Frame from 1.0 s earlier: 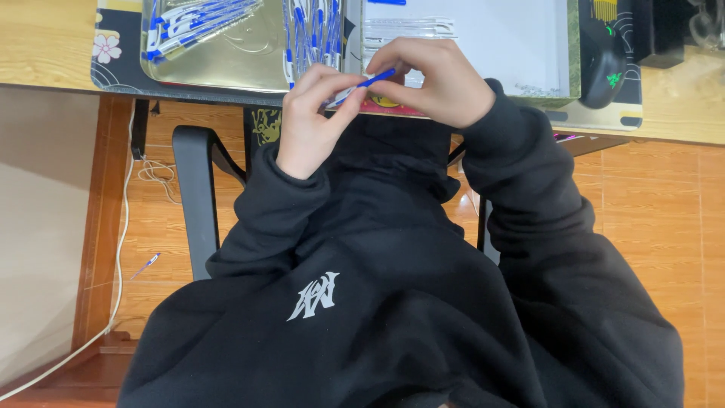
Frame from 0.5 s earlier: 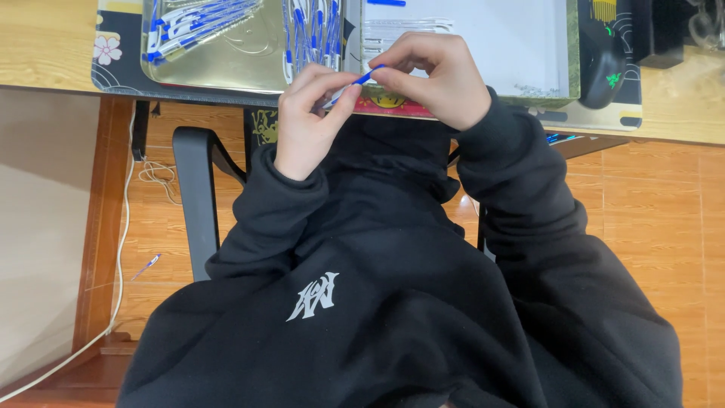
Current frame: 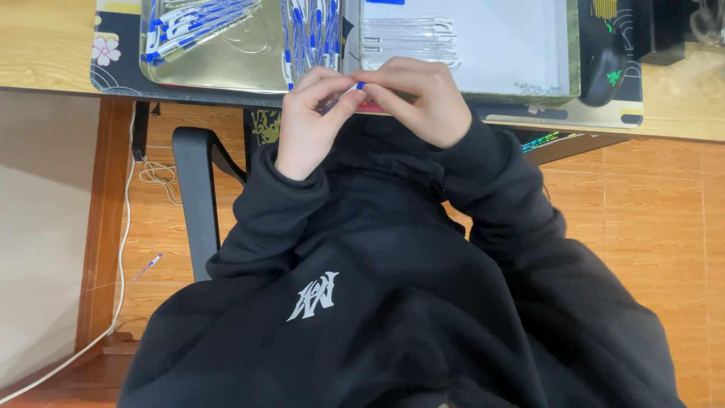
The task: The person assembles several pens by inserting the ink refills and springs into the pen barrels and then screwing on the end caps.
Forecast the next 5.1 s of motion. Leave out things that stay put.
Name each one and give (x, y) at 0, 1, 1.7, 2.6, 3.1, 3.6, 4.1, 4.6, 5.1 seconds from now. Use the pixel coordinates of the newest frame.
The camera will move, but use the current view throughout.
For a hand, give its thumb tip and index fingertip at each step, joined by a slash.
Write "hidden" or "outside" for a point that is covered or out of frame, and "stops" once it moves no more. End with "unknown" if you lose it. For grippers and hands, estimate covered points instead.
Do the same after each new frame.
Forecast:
blue and white pen: (338, 97) (370, 94) (365, 99) (376, 118) (386, 116) (303, 53) (268, 21) (272, 29) (272, 29)
left hand: (361, 93)/(362, 90) (315, 73)/(359, 67) (367, 102)/(376, 83) (386, 127)/(380, 111) (396, 127)/(385, 114) (315, 62)/(305, 60) (269, 20)/(261, 40) (278, 35)/(273, 36) (362, 42)/(359, 22)
right hand: (368, 89)/(354, 78) (414, 108)/(407, 98) (404, 112)/(391, 111) (414, 126)/(435, 58) (445, 110)/(462, 55) (451, 97)/(476, 45) (445, 82)/(465, 44) (502, 60)/(491, 46) (635, 34)/(634, 18)

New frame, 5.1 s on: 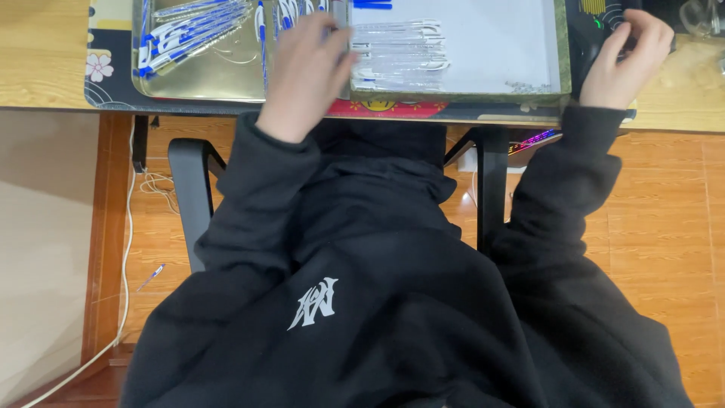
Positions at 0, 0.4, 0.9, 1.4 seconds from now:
black computer mouse: (589, 51) (586, 30) stops
left hand: (351, 52)/(347, 32) (378, 64)/(372, 62) (373, 50)/(379, 42) (310, 52)/(309, 33)
right hand: (623, 32)/(621, 16) (568, 43)/(593, 13) (573, 36)/(585, 11) (579, 36)/(588, 9)

